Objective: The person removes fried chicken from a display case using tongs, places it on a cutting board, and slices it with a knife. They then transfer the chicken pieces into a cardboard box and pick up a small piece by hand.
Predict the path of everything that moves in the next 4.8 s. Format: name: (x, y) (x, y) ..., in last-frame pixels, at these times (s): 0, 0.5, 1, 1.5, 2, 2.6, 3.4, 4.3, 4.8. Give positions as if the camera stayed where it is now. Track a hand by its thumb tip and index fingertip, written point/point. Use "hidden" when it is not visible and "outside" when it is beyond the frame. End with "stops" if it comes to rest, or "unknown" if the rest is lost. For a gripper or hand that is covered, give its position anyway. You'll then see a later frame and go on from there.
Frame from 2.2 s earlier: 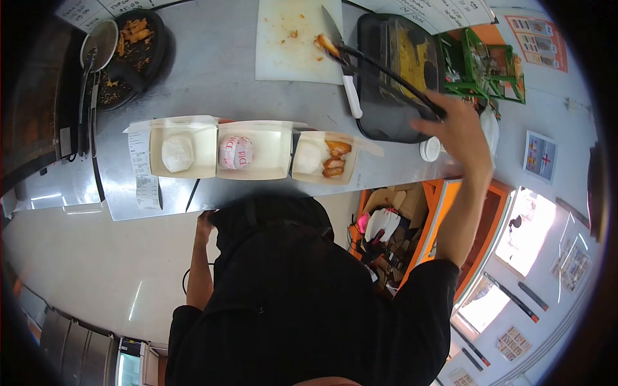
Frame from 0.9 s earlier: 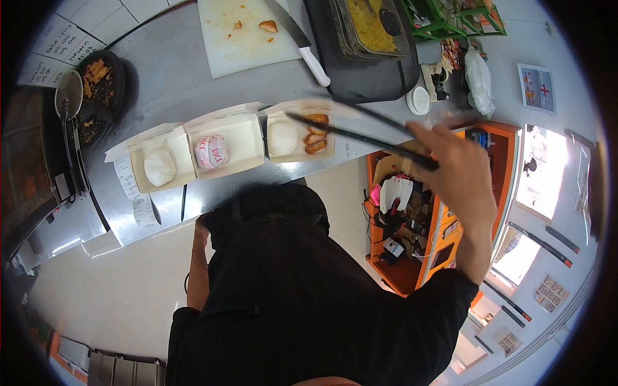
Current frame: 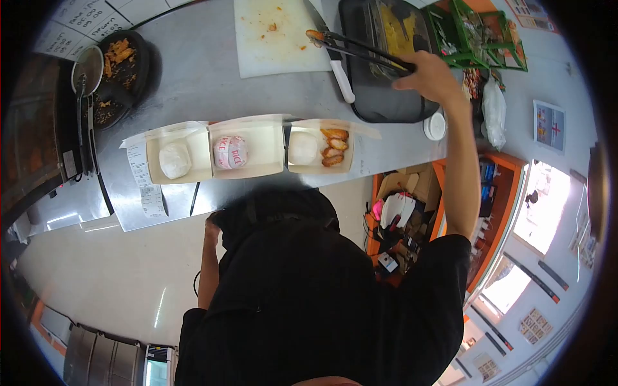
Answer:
black kitchen tongs: (365, 52) (387, 178) (384, 178) (419, 156) (306, 41) (345, 52) (403, 200) (345, 75) (295, 52)
fried chicken end chunk: (315, 36) (336, 166) (334, 161) stops
small fried chicken morsel: (302, 47) (302, 47) (302, 47) (302, 47) (302, 47) (294, 32) (329, 144) (292, 263) (292, 231)
left hand: (219, 217)/(223, 214) (217, 213)/(219, 208) (216, 213)/(219, 208) (217, 212)/(221, 207) (215, 218)/(220, 215) (214, 209)/(209, 199) (215, 221)/(216, 219) (178, 233)/(295, 274) (221, 295)/(383, 358)
right hand: (404, 86)/(403, 59) (422, 195)/(416, 175) (417, 188)/(409, 172) (439, 184)/(443, 143) (341, 68)/(344, 45) (387, 96)/(388, 65) (429, 239)/(437, 208) (396, 117)/(400, 77) (314, 76)/(329, 42)

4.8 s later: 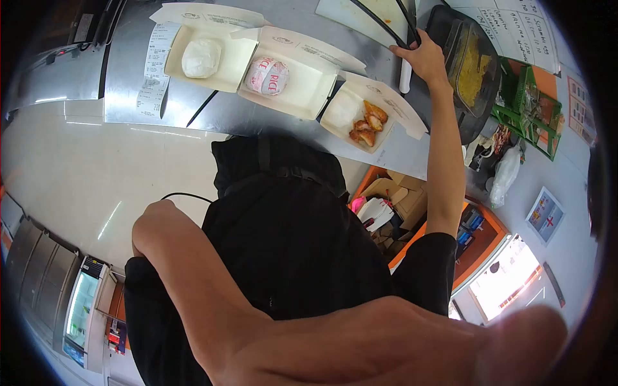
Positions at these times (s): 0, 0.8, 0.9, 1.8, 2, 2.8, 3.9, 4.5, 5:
small fried chicken morsel: (339, 203) (353, 129) (358, 174) outside (351, 385) hidden hidden hidden hidden
left hand: (397, 256)/(505, 352) (294, 16)/(426, 51) (266, 32)/(455, 66) (213, 109)/(540, 225) (213, 69)/(490, 126) (265, 68)/(469, 135) outside/(497, 375) unknown
right hand: (392, 50)/(419, 31) (428, 130)/(455, 114) (376, 187)/(407, 166) (360, 348)/(365, 351) (373, 364)/(375, 368) (443, 287)/(462, 275) (478, 343)/(446, 319) (384, 315)/(393, 311) (344, 184)/(343, 179)

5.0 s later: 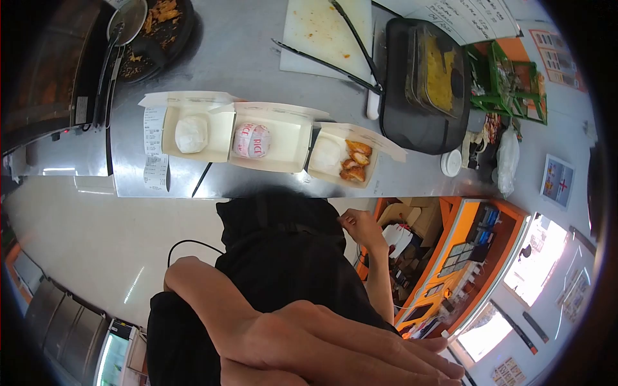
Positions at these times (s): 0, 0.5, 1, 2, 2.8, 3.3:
left hand: (221, 382)/outside (383, 359)/(425, 340) (202, 179)/(188, 166) (263, 166)/(288, 163) (219, 183)/(211, 171) (198, 246)/(194, 236)
right hand: (344, 222)/(342, 218) (332, 230)/(327, 228) (355, 191)/(363, 183) (294, 180)/(292, 165) (339, 217)/(339, 210) (293, 233)/(295, 231)

